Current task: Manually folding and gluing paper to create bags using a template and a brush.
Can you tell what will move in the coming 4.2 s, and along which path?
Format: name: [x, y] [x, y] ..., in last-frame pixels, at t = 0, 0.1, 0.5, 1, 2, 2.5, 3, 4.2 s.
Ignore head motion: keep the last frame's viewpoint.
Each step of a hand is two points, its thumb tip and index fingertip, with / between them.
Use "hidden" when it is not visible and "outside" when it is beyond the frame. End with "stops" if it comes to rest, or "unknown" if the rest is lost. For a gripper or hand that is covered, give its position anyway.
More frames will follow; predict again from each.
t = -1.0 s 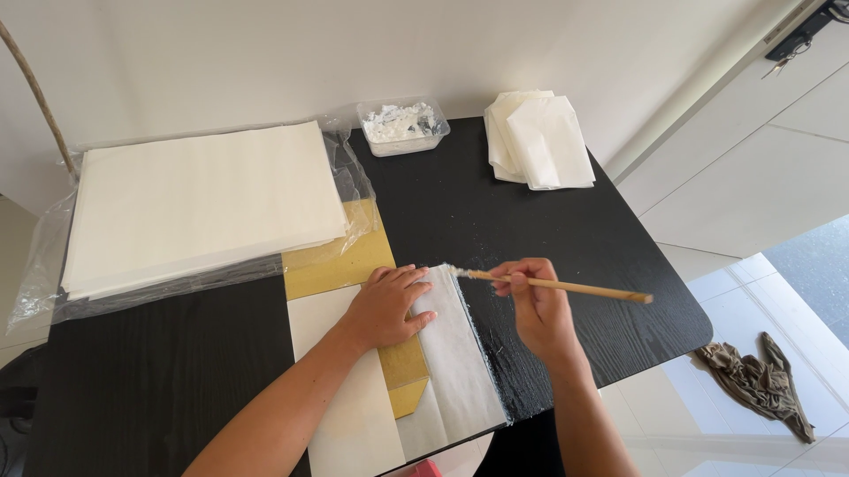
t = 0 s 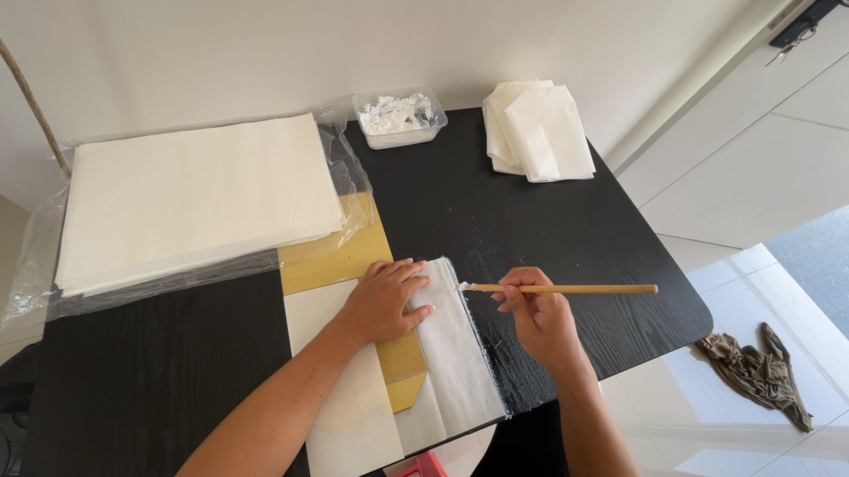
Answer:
wooden glue brush: [557, 289] [551, 292] [558, 295] [522, 265] [565, 283] [537, 271] [549, 310] [468, 93]
right hand: [509, 287]/[505, 288] [507, 291]/[502, 293] [509, 306]/[510, 318] [479, 262]/[481, 265] [514, 278]/[510, 279] [494, 271]/[492, 278] [510, 329]/[513, 338] [440, 106]/[440, 104]

